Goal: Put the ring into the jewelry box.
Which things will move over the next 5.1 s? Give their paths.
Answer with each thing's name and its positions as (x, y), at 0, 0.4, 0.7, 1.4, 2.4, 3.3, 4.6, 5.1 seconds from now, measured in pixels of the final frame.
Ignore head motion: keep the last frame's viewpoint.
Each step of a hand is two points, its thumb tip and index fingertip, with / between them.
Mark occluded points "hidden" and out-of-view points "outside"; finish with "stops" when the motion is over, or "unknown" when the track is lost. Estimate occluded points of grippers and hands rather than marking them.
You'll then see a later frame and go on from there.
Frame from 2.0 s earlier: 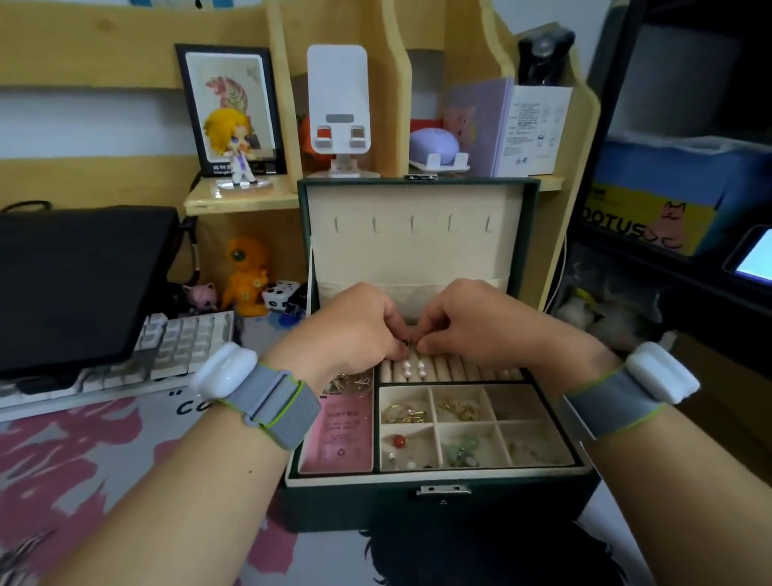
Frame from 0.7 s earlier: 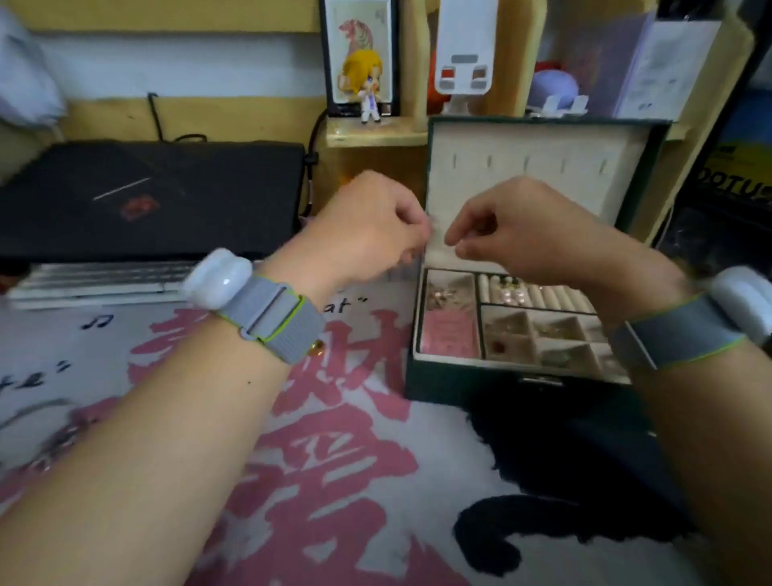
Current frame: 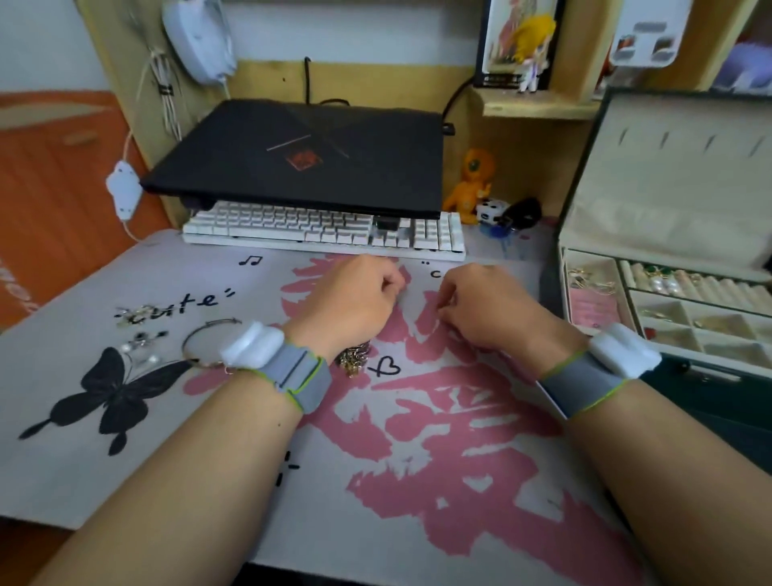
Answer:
gold ring: (441, 319) (441, 319) (436, 302) (425, 257) (430, 251) stops
gold ring: hidden hidden (448, 269) (457, 260) (458, 259) (463, 254) (441, 255) (444, 253)
left hand: (393, 279)/(406, 285) (441, 310)/(442, 299) (447, 320)/(452, 318) (414, 263)/(425, 263) (422, 259)/(434, 261) (427, 274)/(435, 257) (432, 274)/(436, 264) (437, 270)/(441, 260)
right hand: (444, 306)/(443, 301) (458, 266)/(450, 265) (463, 265)/(447, 258) (464, 258)/(453, 246) (451, 262)/(448, 247) (462, 259)/(452, 247) (445, 261)/(449, 235) (444, 262)/(443, 246)

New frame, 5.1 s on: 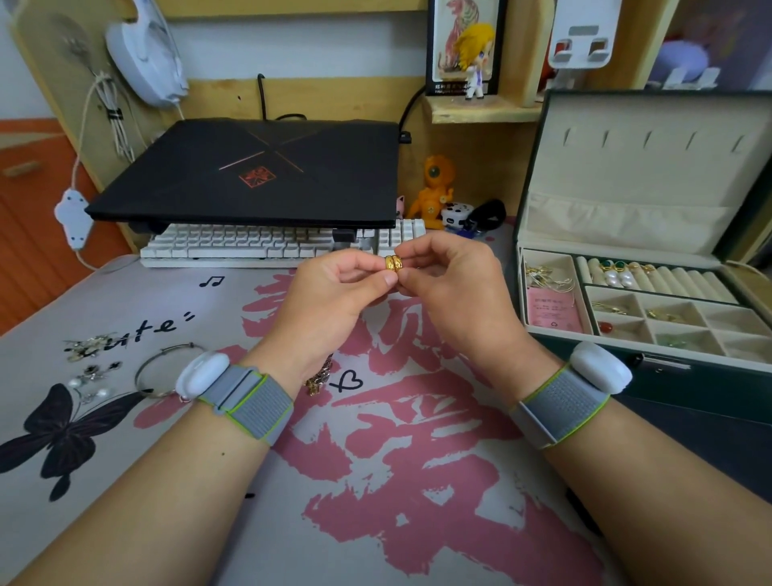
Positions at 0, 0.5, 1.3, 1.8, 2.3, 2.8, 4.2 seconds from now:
gold ring: (390, 262) (389, 263) hidden hidden hidden hidden (621, 279)
gold ring: (397, 262) (395, 263) (666, 267) (664, 272) (650, 273) (659, 282) (646, 287)
left hand: (393, 279)/(395, 269) (391, 275)/(395, 269) (662, 260)/(632, 259) (668, 247)/(641, 252) (650, 244)/(627, 252) (650, 249)/(635, 253) (622, 226)/(610, 236)
right hand: (399, 271)/(395, 255) (399, 271)/(392, 252) (678, 277)/(673, 265) (658, 278)/(659, 274) (650, 282)/(640, 278) (661, 249)/(658, 232) (639, 271)/(625, 271)

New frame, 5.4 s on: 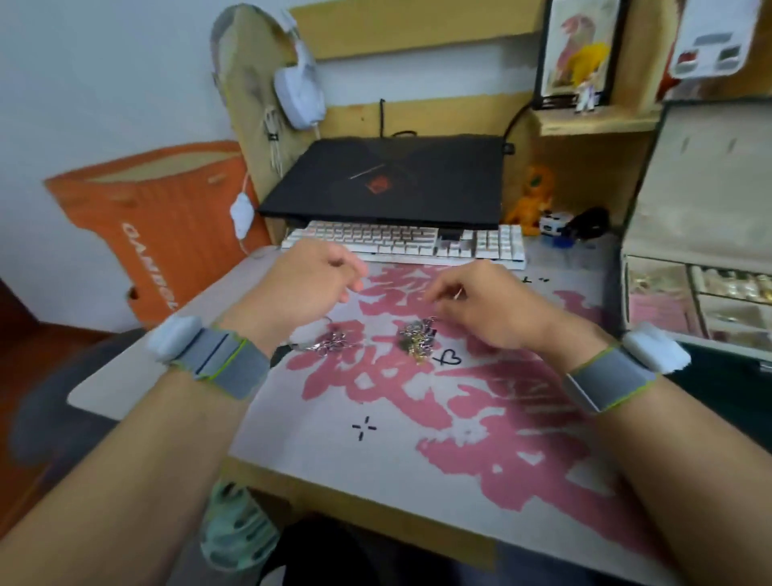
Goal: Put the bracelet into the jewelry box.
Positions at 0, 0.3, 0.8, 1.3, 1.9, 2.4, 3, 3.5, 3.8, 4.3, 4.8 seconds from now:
green jewelry box: (712, 266) (712, 266) (712, 266) (712, 266) (712, 266) (712, 266) (712, 266) (717, 268) (690, 261) (668, 262) (688, 258)
green divided jewelry tray: (712, 304) (712, 304) (712, 304) (712, 304) (712, 304) (712, 304) outside outside outside outside outside
left hand: (354, 265)/(371, 274) (311, 285)/(335, 283) (323, 340)/(322, 334) (343, 303)/(350, 316) (712, 279)/(679, 299) (704, 291)/(696, 297) outside outside outside/(765, 376) outside/(729, 366) (714, 276)/(668, 304)
right hand: (438, 302)/(425, 303) (456, 310)/(441, 316) (456, 309)/(441, 316) (447, 314)/(433, 319) outside outside outside outside outside outside outside

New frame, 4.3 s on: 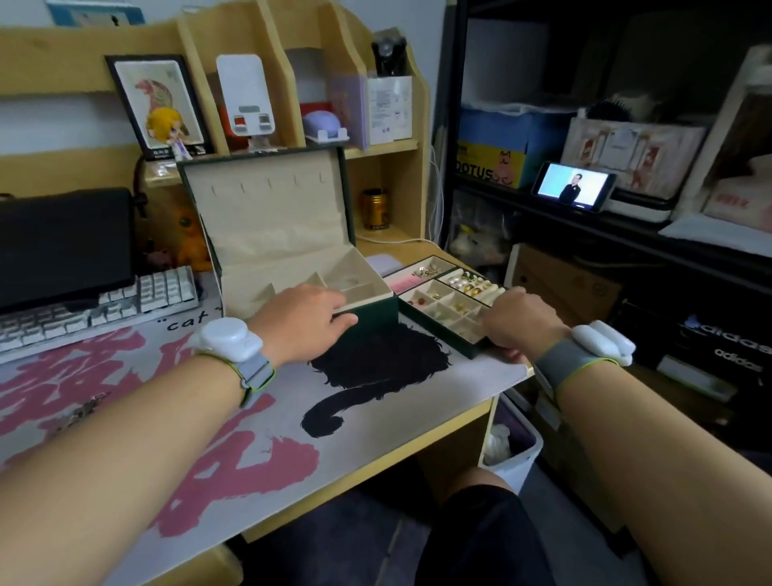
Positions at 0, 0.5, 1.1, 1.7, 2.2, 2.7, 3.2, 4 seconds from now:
green divided jewelry tray: (449, 302) (469, 297) stops
left hand: (354, 313)/(323, 326) (278, 277)/(268, 303) outside outside outside outside outside outside
right hand: (494, 324)/(521, 305) (365, 267)/(365, 265) outside outside outside outside outside outside

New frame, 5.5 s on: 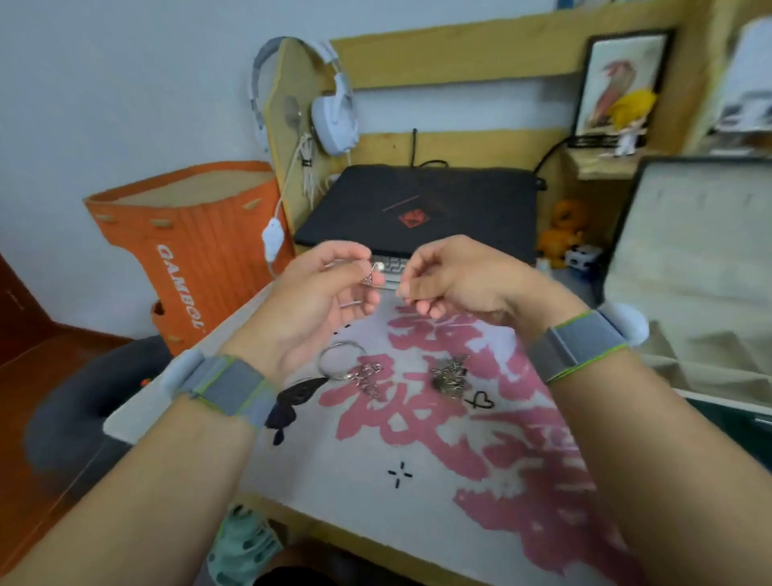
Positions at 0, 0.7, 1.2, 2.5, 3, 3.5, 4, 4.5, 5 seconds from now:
silver pearl earring: (375, 271) (732, 319) (695, 305) (656, 327) (698, 389) (699, 397) stops
silver pearl earring: (402, 294) outside (719, 321) (690, 332) (696, 363) (703, 395) stops
left hand: (368, 270)/(368, 258) (721, 312)/(728, 301) (695, 302)/(696, 289) (658, 316)/(666, 304) (690, 373)/(698, 348) (692, 364)/(695, 345) (596, 322)/(593, 314) (284, 342)/(298, 347) (283, 358)/(292, 366)
right hand: (396, 292)/(401, 291) outside (719, 304)/(709, 302) (700, 326)/(692, 314) (711, 358)/(683, 349) (712, 365)/(686, 357) (601, 302)/(601, 313) (379, 333)/(361, 343) (361, 381)/(358, 364)

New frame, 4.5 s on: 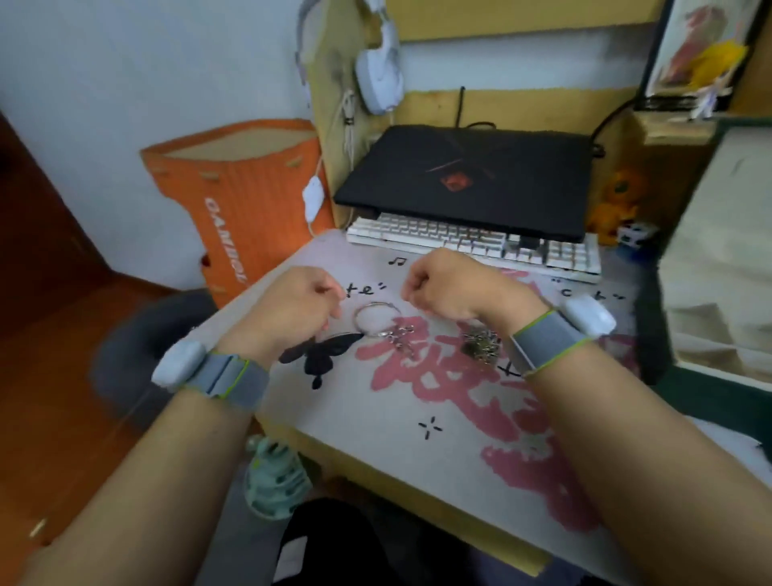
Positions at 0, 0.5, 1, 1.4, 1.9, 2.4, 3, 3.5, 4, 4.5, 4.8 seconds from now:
silver earring with blue gem: hidden (399, 346) (399, 346) (402, 342) (391, 322) (388, 330) (461, 254) (759, 286) outside outside outside
silver dangling earring: hidden (397, 330) (403, 308) (411, 289) (410, 290) (416, 294) (476, 255) outside outside outside outside
left hand: (330, 292)/(343, 299) (328, 308)/(337, 316) (372, 335)/(373, 325) (404, 338)/(404, 326) (381, 322)/(384, 330) (382, 328)/(395, 322) (442, 250)/(448, 232) (744, 265)/(764, 257) outside outside outside
right hand: (423, 292)/(404, 300) (401, 337)/(399, 321) (411, 312)/(404, 305) (417, 282)/(413, 283) (424, 276)/(411, 273) (436, 273)/(419, 280) (476, 231)/(475, 233) outside outside outside outside

